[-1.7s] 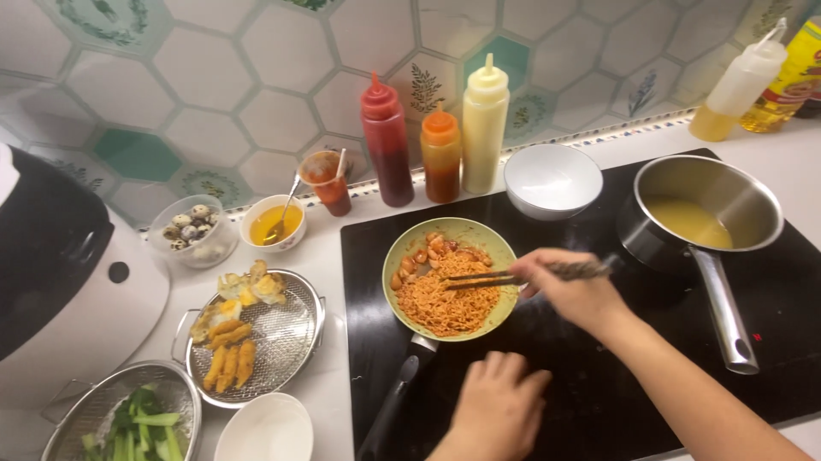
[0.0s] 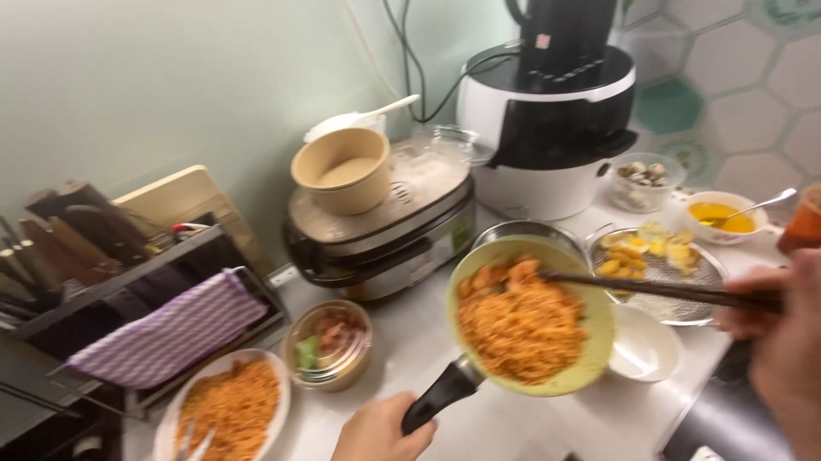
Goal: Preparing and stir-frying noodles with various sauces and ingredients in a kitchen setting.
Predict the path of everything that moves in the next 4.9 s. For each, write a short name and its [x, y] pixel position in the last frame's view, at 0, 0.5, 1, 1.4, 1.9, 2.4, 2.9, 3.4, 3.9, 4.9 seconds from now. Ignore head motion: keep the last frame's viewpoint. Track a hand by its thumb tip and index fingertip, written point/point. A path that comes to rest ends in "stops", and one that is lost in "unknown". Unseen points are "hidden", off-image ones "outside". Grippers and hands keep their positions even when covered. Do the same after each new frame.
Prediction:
green frying pan with black handle: [530, 315] [478, 357] [459, 315] [459, 315] [459, 315] [459, 315] [459, 315] [459, 315] [465, 323] [310, 347]
pair of dark chopsticks: [661, 291] [551, 320] [502, 243] [424, 173] [405, 163] [420, 314] [469, 393] [522, 272] [525, 320] [384, 321]
brown paper bowl: [341, 166] [341, 166] [341, 166] [343, 168] [326, 149] [311, 317] [341, 444] [322, 443] stops
portion of orange stir-fried noodles: [521, 330] [472, 371] [454, 332] [454, 332] [454, 332] [454, 332] [454, 332] [454, 332] [459, 342] [310, 382]
left hand: [431, 427]/[414, 426] [397, 445]/[391, 441] [361, 298]/[345, 286] [376, 204]/[306, 192] [376, 202]/[303, 187] [261, 326]/[291, 317] [295, 443]/[302, 430] [388, 417]/[378, 393] [435, 446]/[422, 421] outside
right hand: [772, 268]/[700, 297] [567, 286]/[545, 315] [472, 247]/[474, 253] [367, 199]/[362, 191] [357, 174]/[352, 170] [386, 344]/[358, 339] [419, 432]/[410, 426] [515, 257]/[512, 270] [527, 309]/[519, 314] [375, 311]/[370, 324]

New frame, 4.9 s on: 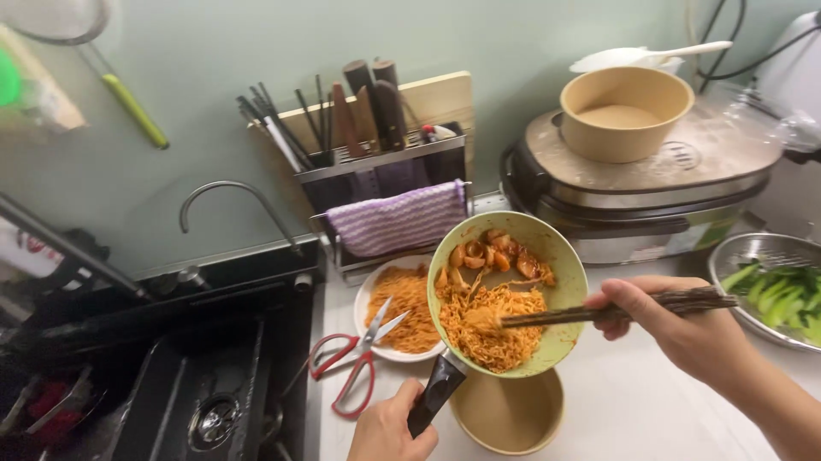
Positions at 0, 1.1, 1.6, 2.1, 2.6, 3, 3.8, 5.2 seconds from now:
green frying pan with black handle: [507, 295] [489, 301] [480, 293] [479, 290] [474, 290] [457, 264] [455, 265] [490, 281]
pair of dark chopsticks: [618, 310] [623, 321] [622, 333] [602, 367] [596, 392] [641, 415] [635, 406] [647, 327]
portion of orange stir-fried noodles: [494, 327] [504, 360] [499, 381] [497, 401] stops
left hand: [424, 427]/[420, 400] [410, 432]/[405, 408] [408, 424]/[401, 400] [407, 418]/[401, 396] [405, 420]/[398, 398] [401, 406]/[391, 389] [398, 404]/[389, 386] [419, 415]/[410, 392]
right hand: [615, 295]/[593, 304] [643, 300]/[620, 311] [636, 311]/[615, 326] [619, 344]/[600, 357] [606, 387]/[583, 384] [642, 391]/[634, 411] [640, 387]/[628, 412] [681, 319]/[657, 318]

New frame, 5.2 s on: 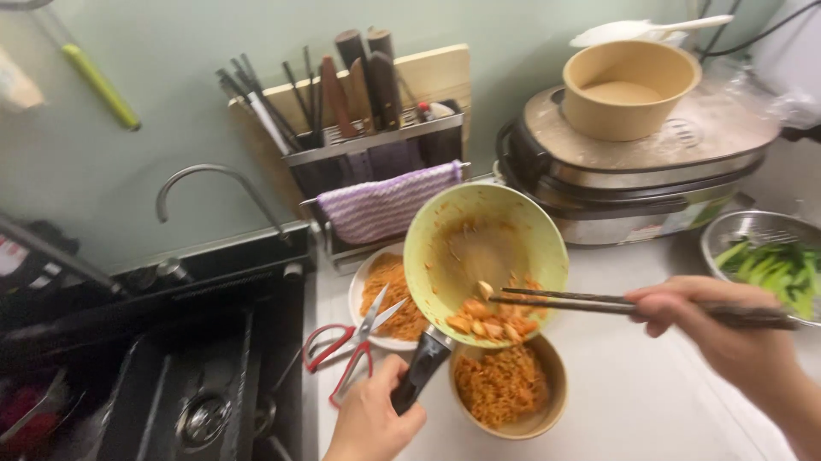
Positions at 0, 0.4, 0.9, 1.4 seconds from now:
green frying pan with black handle: [485, 265] [678, 318] [684, 342] [684, 331]
pair of dark chopsticks: [639, 306] [799, 295] [588, 368] [582, 343]
portion of orange stir-fried noodles: [500, 385] [500, 385] [500, 381] [491, 371]
left hand: [415, 402]/[404, 379] [572, 426]/[561, 398] [594, 450]/[585, 419] [568, 439]/[558, 399]
right hand: [672, 297]/[648, 297] outside [586, 359]/[588, 369] [568, 317]/[570, 339]

